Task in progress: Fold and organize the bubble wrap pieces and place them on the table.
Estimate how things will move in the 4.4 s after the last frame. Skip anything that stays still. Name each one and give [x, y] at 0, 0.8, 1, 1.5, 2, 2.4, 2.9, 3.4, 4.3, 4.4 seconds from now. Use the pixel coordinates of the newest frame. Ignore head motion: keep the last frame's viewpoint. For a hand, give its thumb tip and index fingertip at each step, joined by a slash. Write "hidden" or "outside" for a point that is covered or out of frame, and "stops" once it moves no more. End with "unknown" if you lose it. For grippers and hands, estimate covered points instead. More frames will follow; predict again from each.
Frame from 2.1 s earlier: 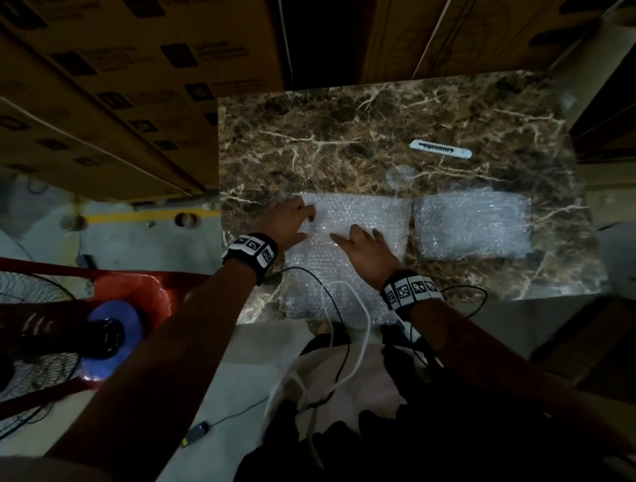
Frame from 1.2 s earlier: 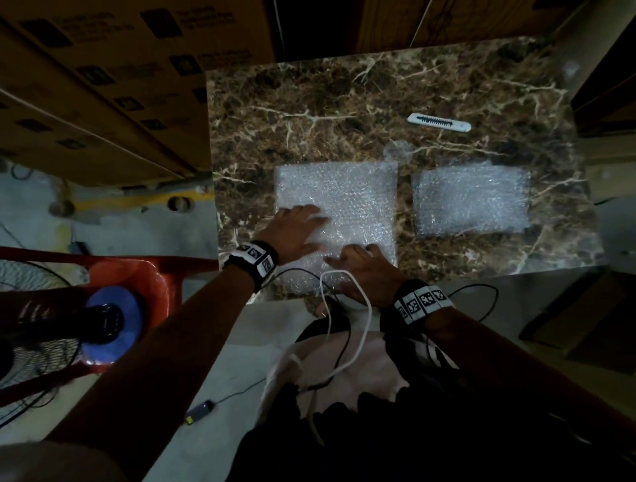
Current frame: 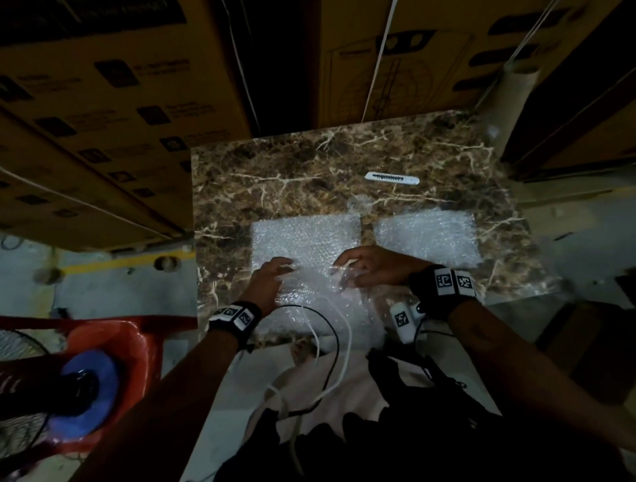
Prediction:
clear bubble wrap sheet: [323, 306] [430, 240] stops
clear bubble wrap sheet: [306, 248] [306, 248] [306, 248] [306, 248] [306, 248] [306, 248] [306, 269] [303, 266] [302, 265] [302, 253]
left hand: [293, 293]/[290, 270] [399, 236]/[378, 228] [405, 235]/[382, 226] [414, 258]/[392, 227] [316, 248]/[294, 225] [269, 251]/[253, 237] [268, 240]/[255, 238] [278, 243]/[275, 243] [249, 231]/[245, 238] [247, 225]/[240, 227]
right hand: [345, 284]/[335, 269] [466, 213]/[465, 216] [460, 216]/[475, 208] [436, 258]/[435, 224] [412, 249]/[413, 217] [331, 255]/[344, 228] [327, 263]/[326, 228] [313, 262]/[310, 223] [324, 217]/[323, 214] [318, 209]/[323, 203]

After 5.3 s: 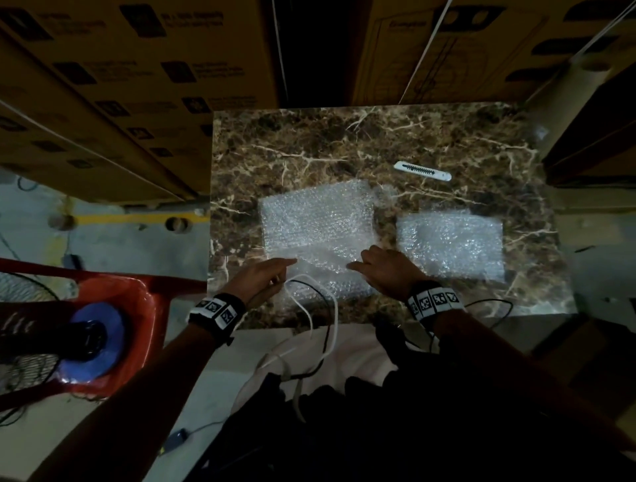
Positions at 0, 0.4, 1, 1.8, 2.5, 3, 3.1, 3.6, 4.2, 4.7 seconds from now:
clear bubble wrap sheet: [326, 270] [321, 271] [323, 272] [344, 279] [456, 244] stops
clear bubble wrap sheet: [318, 224] [318, 224] [318, 224] [318, 224] [318, 224] [318, 224] [318, 224] [318, 224] [318, 224] [317, 246]
left hand: [282, 279]/[296, 269] [297, 309]/[282, 293] [305, 272]/[304, 248] [307, 267]/[300, 264] [421, 239]/[423, 227] [447, 257]/[435, 223] [444, 259]/[427, 220] [387, 239]/[365, 205] [274, 229]/[263, 217] [269, 218]/[269, 222]
right hand: [374, 276]/[353, 263] [348, 284]/[349, 259] [340, 259]/[348, 237] [398, 267]/[395, 252] [509, 224]/[507, 225] [461, 261]/[464, 225] [458, 266]/[466, 226] [453, 247]/[462, 212] [340, 252]/[348, 223] [344, 257]/[345, 225]

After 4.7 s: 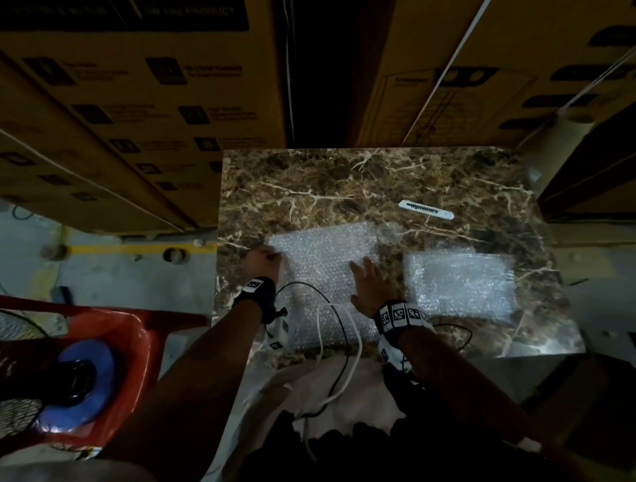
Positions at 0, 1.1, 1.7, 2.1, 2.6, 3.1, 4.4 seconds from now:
clear bubble wrap sheet: [326, 284] [327, 292] [328, 306] [328, 310] [333, 316] [333, 316] [458, 284]
left hand: [278, 255]/[277, 258] [297, 263]/[298, 246] [284, 315]/[287, 308] [298, 334]/[289, 328] [300, 323]/[284, 296] [298, 307]/[286, 306] [431, 292]/[429, 276]
right hand: [353, 295]/[353, 262] [346, 260]/[329, 235] [380, 304]/[366, 298] [356, 320]/[361, 304] [363, 306]/[372, 292] [376, 309]/[379, 307] [513, 286]/[509, 273]

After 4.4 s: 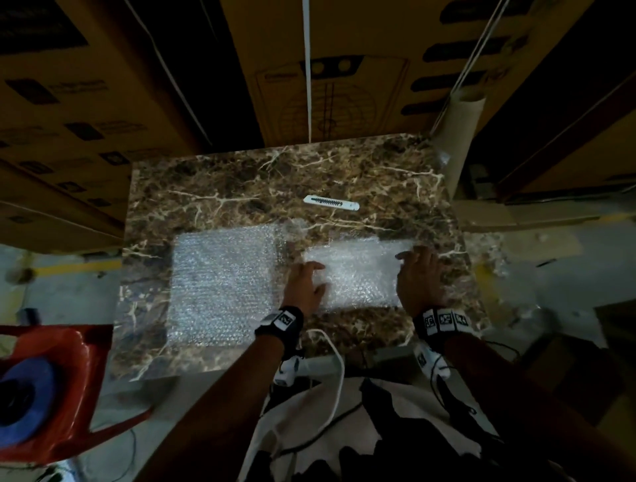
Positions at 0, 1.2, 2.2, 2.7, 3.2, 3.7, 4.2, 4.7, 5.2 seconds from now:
clear bubble wrap sheet: [227, 285] [227, 285] [227, 285] [221, 276] [214, 274] [206, 277] [208, 280] [211, 285] [213, 284]
left hand: [324, 285]/[322, 269] [201, 288]/[170, 279] [208, 272]/[216, 254] [212, 282]/[225, 256] [214, 269]/[220, 247] [242, 244]/[251, 230] [235, 246]/[242, 232] [228, 235]/[239, 234] [232, 239]/[230, 246]
right hand: [407, 272]/[403, 259] [281, 294]/[277, 259] [259, 256]/[281, 236] [257, 241]/[282, 228] [253, 232]/[259, 232] [251, 240]/[251, 236] [245, 261]/[249, 258] [245, 257]/[245, 238] [244, 263]/[242, 263]

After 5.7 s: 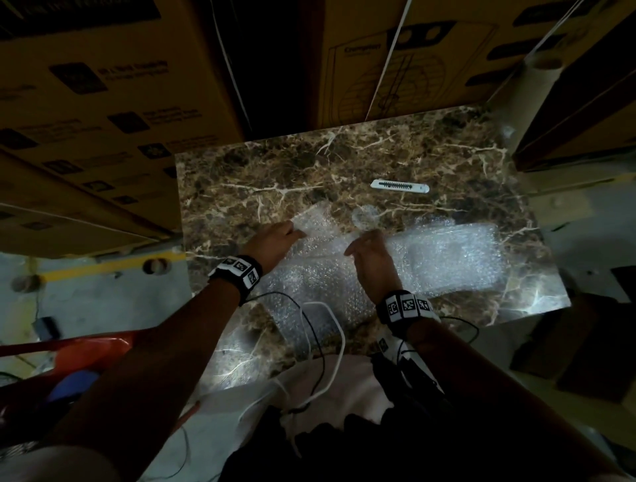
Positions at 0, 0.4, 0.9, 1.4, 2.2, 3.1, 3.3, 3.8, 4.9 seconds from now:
clear bubble wrap sheet: [328, 293] [326, 287] [316, 294] [326, 292] [331, 300] [319, 307] [317, 309] [319, 323] [341, 335]
clear bubble wrap sheet: [303, 244] [292, 247] [288, 256] [288, 256] [288, 256] [282, 267] [284, 266] [291, 281] [304, 294]
left hand: [283, 247]/[303, 231] [286, 278]/[278, 263] [306, 291]/[283, 269] [289, 301]/[288, 270] [314, 326]/[312, 288] [285, 310]/[273, 307] [275, 310]/[272, 302] [277, 329]/[273, 320] [299, 346]/[289, 319]
right hand: [359, 255]/[348, 254] [354, 240]/[349, 236] [298, 281]/[291, 260] [324, 301]/[319, 275] [359, 307]/[361, 288] [347, 277]/[333, 264] [344, 287]/[344, 272] [352, 312]/[349, 299] [385, 323]/[385, 310]

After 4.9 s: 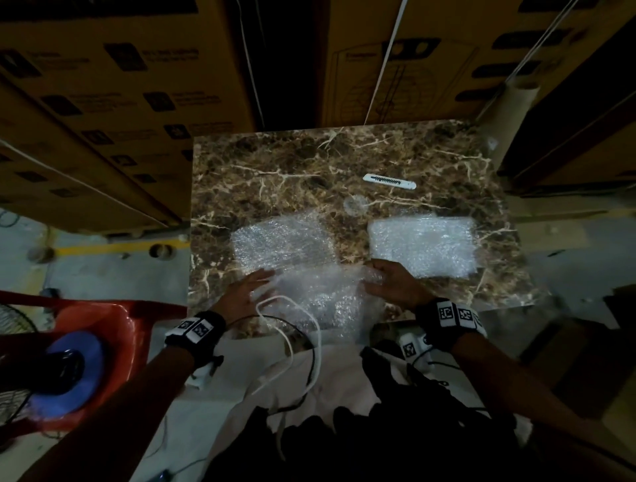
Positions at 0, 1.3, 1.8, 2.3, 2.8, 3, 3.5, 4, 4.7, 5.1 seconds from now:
clear bubble wrap sheet: [320, 299] [422, 245] stops
clear bubble wrap sheet: [285, 253] [285, 253] [285, 253] [285, 253] [291, 260] [288, 255] [295, 251] [296, 251] [296, 251] [302, 250]
left hand: [280, 299]/[275, 279] [398, 246]/[393, 228] [410, 257]/[390, 225] [269, 261]/[237, 250] [256, 235]/[247, 248] [255, 229]/[235, 239] [257, 230]/[256, 231] [262, 234]/[258, 230] [262, 229]/[263, 229] [269, 233]/[269, 225]
right hand: [359, 286]/[360, 276] [448, 236]/[448, 215] [433, 256]/[432, 225] [366, 245]/[364, 220] [304, 272]/[295, 247] [304, 268]/[298, 243] [259, 226]/[265, 223] [266, 230]/[266, 231] [266, 235]/[270, 228] [275, 226]/[274, 225]

